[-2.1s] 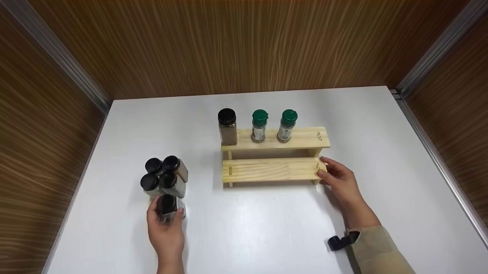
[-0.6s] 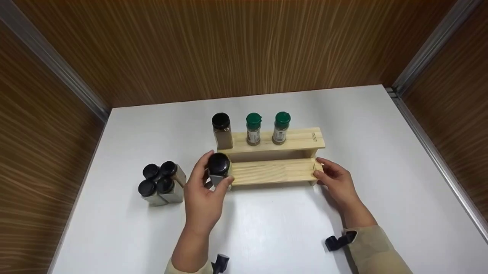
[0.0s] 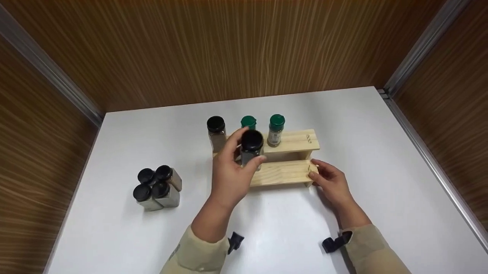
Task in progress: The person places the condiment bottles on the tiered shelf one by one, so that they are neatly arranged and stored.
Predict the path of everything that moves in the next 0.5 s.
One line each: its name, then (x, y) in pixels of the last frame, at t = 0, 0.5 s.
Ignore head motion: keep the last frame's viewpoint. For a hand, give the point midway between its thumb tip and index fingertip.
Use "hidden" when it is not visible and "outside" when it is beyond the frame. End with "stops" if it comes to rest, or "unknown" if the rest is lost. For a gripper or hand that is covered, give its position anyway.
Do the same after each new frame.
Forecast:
large black-capped jar of dark herbs: (252, 148) (276, 129)
left hand: (261, 139) (287, 121)

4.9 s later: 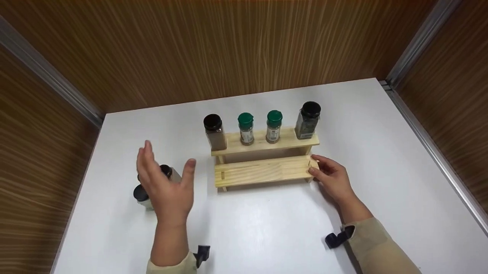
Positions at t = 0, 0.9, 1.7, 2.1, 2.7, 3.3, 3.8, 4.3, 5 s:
black-capped bottle of white seasoning: hidden (169, 190) (173, 192) (176, 192) (177, 192) (180, 193) (184, 193) (187, 187) (197, 173)
left hand: (175, 148) (174, 174) (179, 185) (179, 187) (181, 187) (185, 189) (189, 189) (192, 182) (201, 168)

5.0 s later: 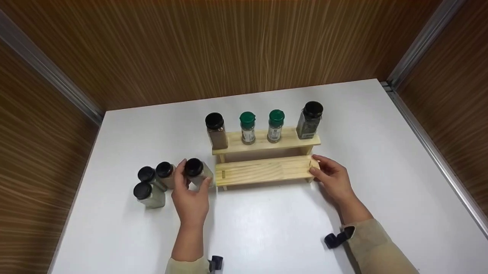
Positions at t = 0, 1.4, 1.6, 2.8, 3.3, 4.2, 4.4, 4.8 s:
black-capped bottle of white seasoning: (198, 172) (219, 167) stops
black-capped bottle of tan powder: (167, 174) (167, 174) (167, 174) (171, 172) (173, 173) (178, 176) stops
left hand: (202, 167) (224, 161) (224, 161) (177, 168) (183, 162) (181, 164) (182, 167) (184, 170)

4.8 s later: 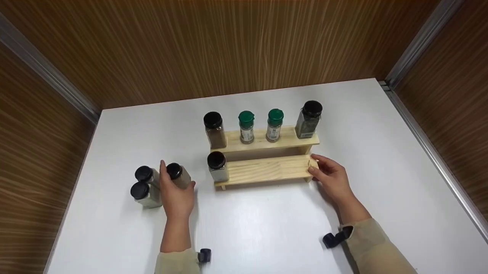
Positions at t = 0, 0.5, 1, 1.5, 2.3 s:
left hand: (182, 170) (182, 170) (187, 172) (189, 175) (184, 160)

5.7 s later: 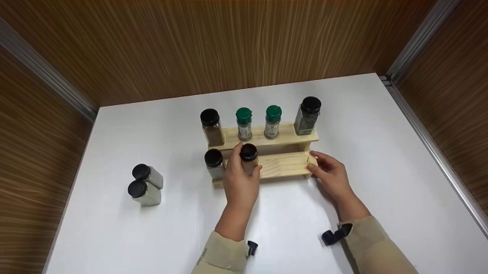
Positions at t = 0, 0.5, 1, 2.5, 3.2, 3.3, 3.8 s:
left hand: (255, 152) (256, 153) (256, 153) (145, 175) (146, 185) (147, 185) (144, 186)

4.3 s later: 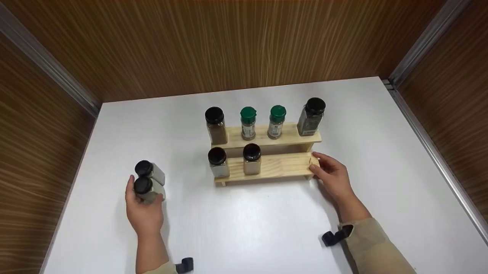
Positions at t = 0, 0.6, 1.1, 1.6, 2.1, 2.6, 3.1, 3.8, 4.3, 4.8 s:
black-capped bottle of pale greenish powder: (149, 190) (150, 191) (153, 191) (158, 192) (161, 185) (162, 172) (185, 150) (219, 142) (247, 139) (267, 143)
left hand: (151, 183) (155, 183) (158, 184) (162, 185) (164, 176) (165, 163) (188, 142) (227, 132) (254, 132) (276, 136)

